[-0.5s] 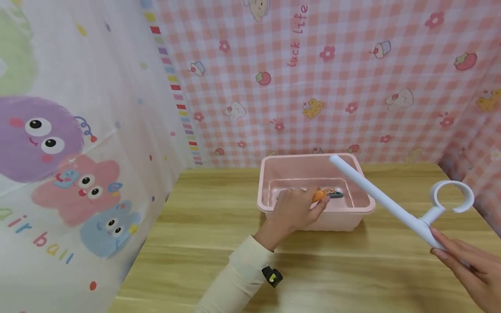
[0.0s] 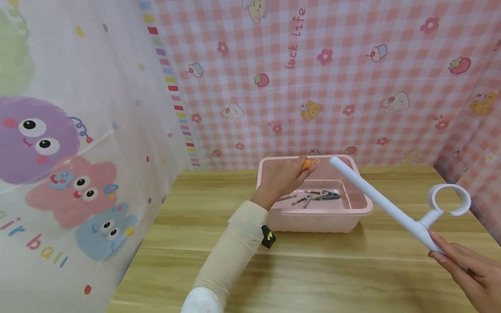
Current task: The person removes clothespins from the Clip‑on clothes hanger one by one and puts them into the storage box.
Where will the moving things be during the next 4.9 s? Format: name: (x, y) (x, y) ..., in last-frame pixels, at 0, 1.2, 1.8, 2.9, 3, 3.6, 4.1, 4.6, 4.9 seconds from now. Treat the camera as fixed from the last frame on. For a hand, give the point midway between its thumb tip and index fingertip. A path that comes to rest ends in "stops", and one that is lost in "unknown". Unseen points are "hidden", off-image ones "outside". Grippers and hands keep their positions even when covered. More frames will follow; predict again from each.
white plastic clothes hanger: (419, 230) hidden (414, 232) (402, 235) (400, 235) (386, 241) (380, 239) (356, 248) (344, 252)
orange clothespin: (309, 163) (295, 197) stops
left hand: (304, 169) (308, 153) (306, 150) (236, 165) (234, 168) (230, 179) stops

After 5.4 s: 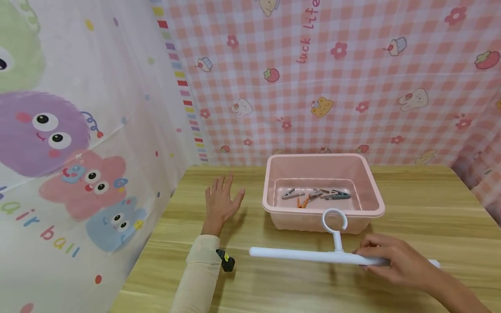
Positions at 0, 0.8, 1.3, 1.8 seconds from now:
white plastic clothes hanger: (339, 257) (334, 274) (331, 280) hidden
right hand: (351, 259) (346, 274) (342, 280) unknown

